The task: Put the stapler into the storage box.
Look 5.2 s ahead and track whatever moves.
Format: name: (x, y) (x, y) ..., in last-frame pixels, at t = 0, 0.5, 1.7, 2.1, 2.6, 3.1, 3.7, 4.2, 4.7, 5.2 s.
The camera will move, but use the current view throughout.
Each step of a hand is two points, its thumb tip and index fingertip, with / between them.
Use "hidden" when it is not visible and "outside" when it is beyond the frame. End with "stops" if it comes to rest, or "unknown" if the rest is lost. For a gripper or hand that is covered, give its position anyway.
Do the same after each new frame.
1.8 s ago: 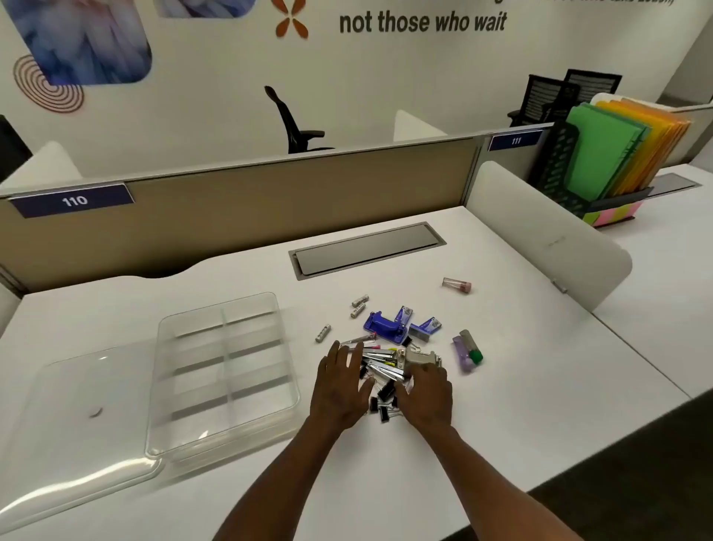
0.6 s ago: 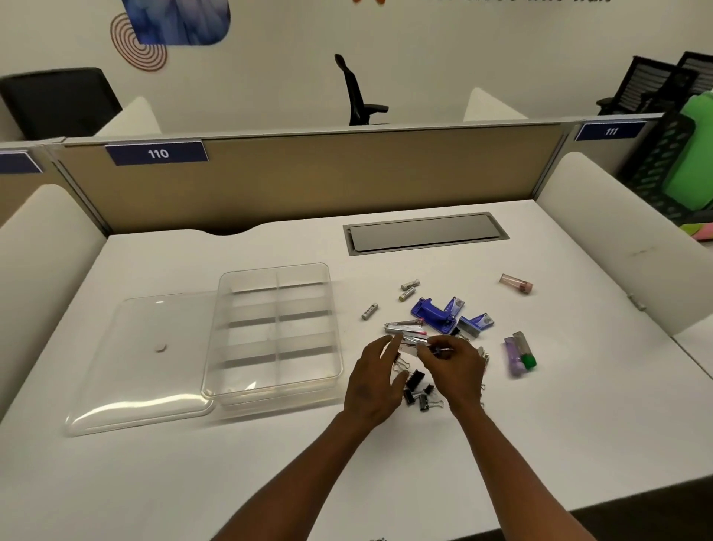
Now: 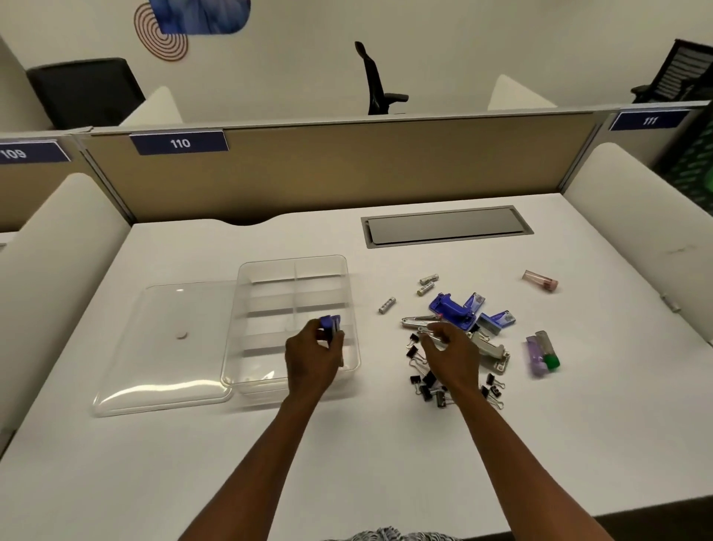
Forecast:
small stapler with blue tip: (329, 326) (329, 341) (330, 348) (317, 355) (324, 350) stops
small stapler with yellow tip: (429, 334) (429, 335) (365, 340) (342, 350) (330, 364) (333, 358) stops
small black binder clip: hidden hidden hidden hidden (369, 345) (367, 343) (342, 319) (321, 330) stops
left hand: (340, 330)/(332, 323) (338, 348)/(327, 346) (320, 349)/(327, 335) (337, 362)/(343, 345) (328, 369)/(321, 356) (326, 360)/(321, 354) (320, 350)/(319, 349) (319, 350)/(323, 349) (328, 351)/(333, 348) (324, 359)/(330, 350)
right hand: (423, 333)/(428, 325) (443, 354)/(442, 329) (368, 331)/(372, 337) (352, 329)/(344, 345) (369, 334)/(360, 344) (366, 336)/(361, 336) (341, 319)/(340, 312) (388, 315)/(381, 310) (458, 350)/(467, 331) (430, 337)/(428, 312)

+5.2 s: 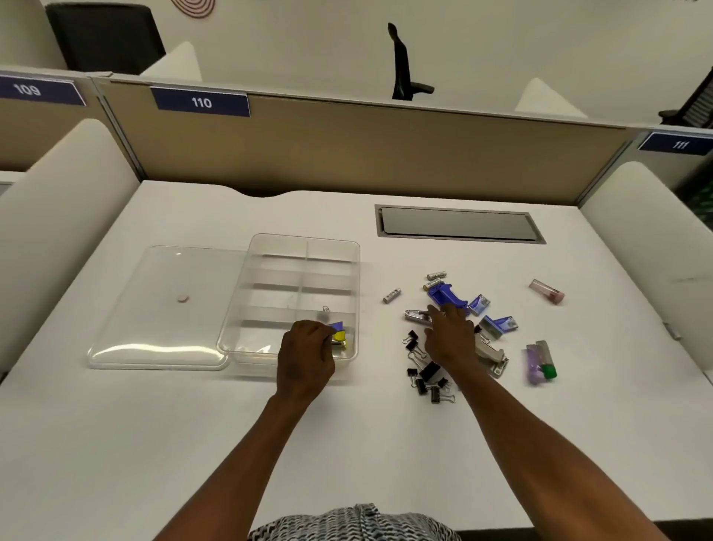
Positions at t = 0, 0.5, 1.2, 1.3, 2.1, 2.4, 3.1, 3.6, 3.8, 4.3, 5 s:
small stapler with pink tip: (418, 317) (412, 322) (327, 338) (326, 345) (323, 348) (325, 345) (325, 341) (325, 349) (325, 347) (326, 344) (332, 341)
left hand: (326, 341)/(333, 333) (305, 343)/(311, 333) (317, 344)/(319, 332) (320, 346)/(319, 336) (311, 339)/(308, 345) (316, 340)/(312, 345) (317, 344)/(311, 344) (323, 365)/(316, 342) (327, 381)/(315, 343) (325, 373)/(315, 348) (335, 356)/(331, 339)
right hand: (432, 333)/(433, 308) (415, 317)/(420, 313) (334, 330)/(336, 331) (334, 341)/(334, 336) (338, 341)/(339, 344) (334, 348)/(340, 354) (334, 342)/(343, 345) (323, 366)/(335, 344) (328, 376)/(335, 334) (329, 380)/(336, 338) (429, 372)/(430, 349)

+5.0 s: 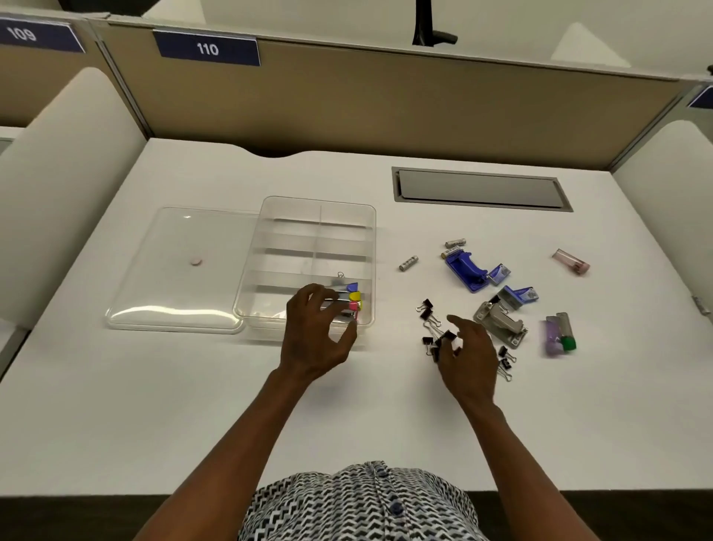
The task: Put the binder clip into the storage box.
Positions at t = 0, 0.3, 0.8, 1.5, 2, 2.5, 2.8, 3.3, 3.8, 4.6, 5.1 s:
bunch of black binder clips: (438, 338) (438, 338) (450, 349) (448, 356) (449, 364) (434, 363) (448, 342) (456, 345) (451, 347) (436, 314) (446, 329)
left hand: (352, 323)/(348, 306) (415, 357)/(419, 344) (434, 361)/(438, 341) (420, 366)/(423, 360) (422, 371)/(424, 347) (416, 372)/(417, 367) (421, 356)/(430, 339) (436, 355)/(447, 336) (433, 358)/(436, 349) (439, 319)/(425, 310) (435, 329)/(430, 322)
right hand: (446, 341)/(448, 318) (450, 362)/(461, 345) (449, 366)/(457, 359) (463, 367)/(466, 365) (449, 376)/(461, 378) (498, 369)/(494, 384) (495, 369)/(510, 374) (485, 372)/(494, 378) (475, 376)/(484, 377) (494, 360)/(505, 364) (525, 370)/(520, 361)

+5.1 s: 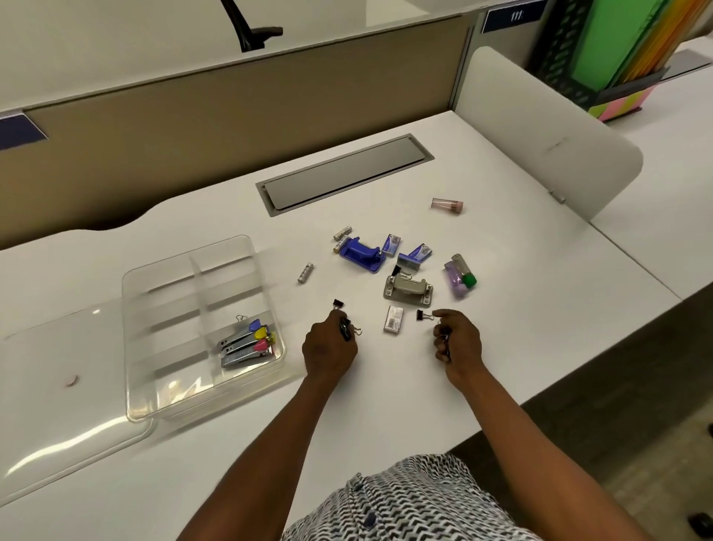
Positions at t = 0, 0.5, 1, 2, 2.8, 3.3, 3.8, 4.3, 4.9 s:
bunch of black binder clips: (346, 329) (342, 310) (356, 314) (407, 336) (375, 338) (337, 329) (262, 309) (231, 307) (230, 309)
left hand: (350, 325)/(344, 320) (347, 303)/(338, 306) (345, 317)/(349, 314) (339, 323)/(337, 305) (354, 333)/(354, 324) (311, 304)/(333, 317) (225, 293)/(246, 289) (175, 283)/(217, 289) (179, 295)/(215, 293)
right hand: (440, 323)/(433, 318) (422, 319)/(426, 323) (429, 321)/(428, 324) (403, 320)/(403, 325) (380, 316)/(372, 317) (349, 299)/(324, 297) (274, 270)/(244, 279) (257, 253)/(246, 280) (296, 268)/(278, 277)

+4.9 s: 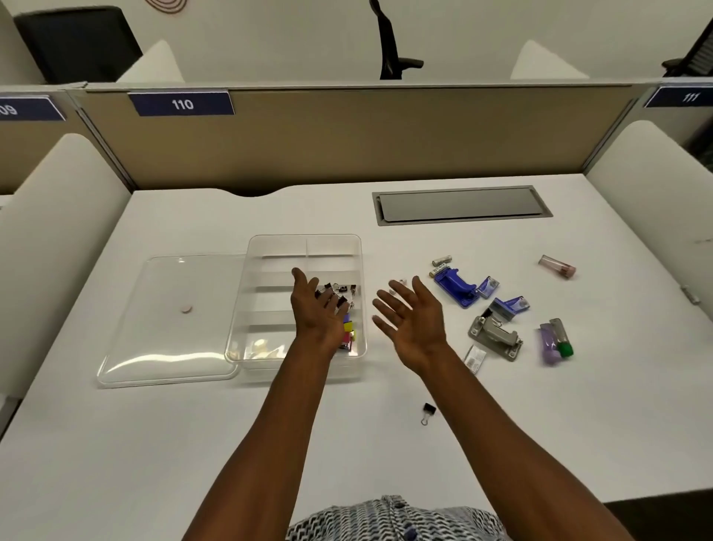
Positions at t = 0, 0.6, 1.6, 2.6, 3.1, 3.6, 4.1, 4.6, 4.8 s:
black binder clip: (428, 413) (435, 402) (333, 291) hidden hidden hidden hidden hidden hidden
black binder clip: (487, 313) (487, 313) (487, 313) (469, 305) (459, 301) (373, 326) (385, 292) (350, 303) hidden
left hand: (303, 269)/(324, 278) (431, 348)/(437, 352) (333, 295)/(333, 287) (369, 333)/(376, 324) (343, 335)/(348, 327) (328, 351)/(334, 336) (316, 345)/(319, 333) stops
right hand: (407, 279)/(385, 282) (425, 413)/(425, 401) (394, 397)/(394, 380) (472, 321)/(482, 307) (452, 305)/(450, 297) (374, 333)/(380, 312) (373, 295)/(380, 292) (357, 313)/(355, 301) (388, 339)/(388, 325)

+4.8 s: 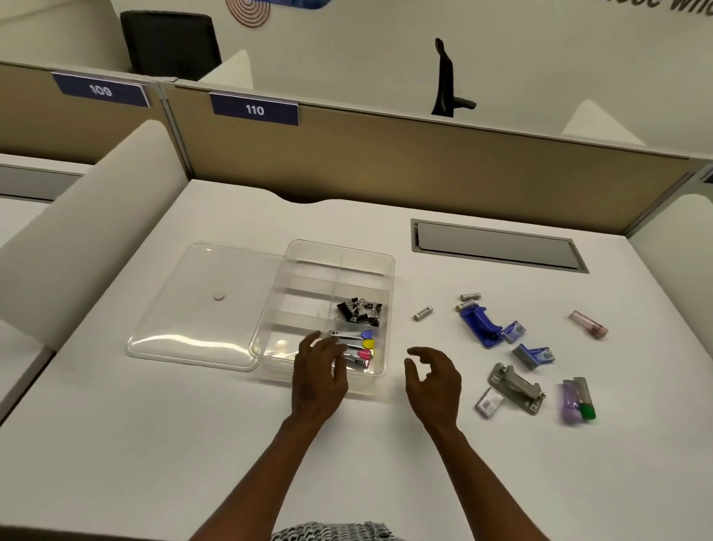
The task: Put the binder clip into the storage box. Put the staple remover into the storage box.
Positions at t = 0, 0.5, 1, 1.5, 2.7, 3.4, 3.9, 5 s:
white and blue staple box: (489, 403) (489, 409) (466, 392) (459, 361) (441, 359) (438, 362) (414, 358) (291, 337)
blue staple box: (526, 357) (526, 357) (526, 357) (531, 355) (424, 352) (420, 355) (397, 351) (290, 336)
blue staple box: (541, 356) (541, 356) (541, 356) hidden (538, 353) (509, 329) (533, 326) (322, 331)
blue staple box: (514, 331) (514, 331) (514, 331) (514, 331) (514, 331) (507, 331) (530, 326) (320, 331)
left hand: (338, 357)/(343, 345) (410, 376)/(420, 369) (453, 415)/(462, 377) (458, 366)/(455, 359) (440, 361)/(437, 350) (436, 362)/(431, 349) (411, 357)/(405, 343) (306, 339)/(288, 327)
right hand: (408, 363)/(410, 350) (473, 414)/(490, 401) (467, 395)/(469, 392) (537, 363)/(541, 353) (534, 359)/(538, 343) (512, 347)/(509, 324) (520, 320)/(521, 322) (305, 333)/(315, 329)

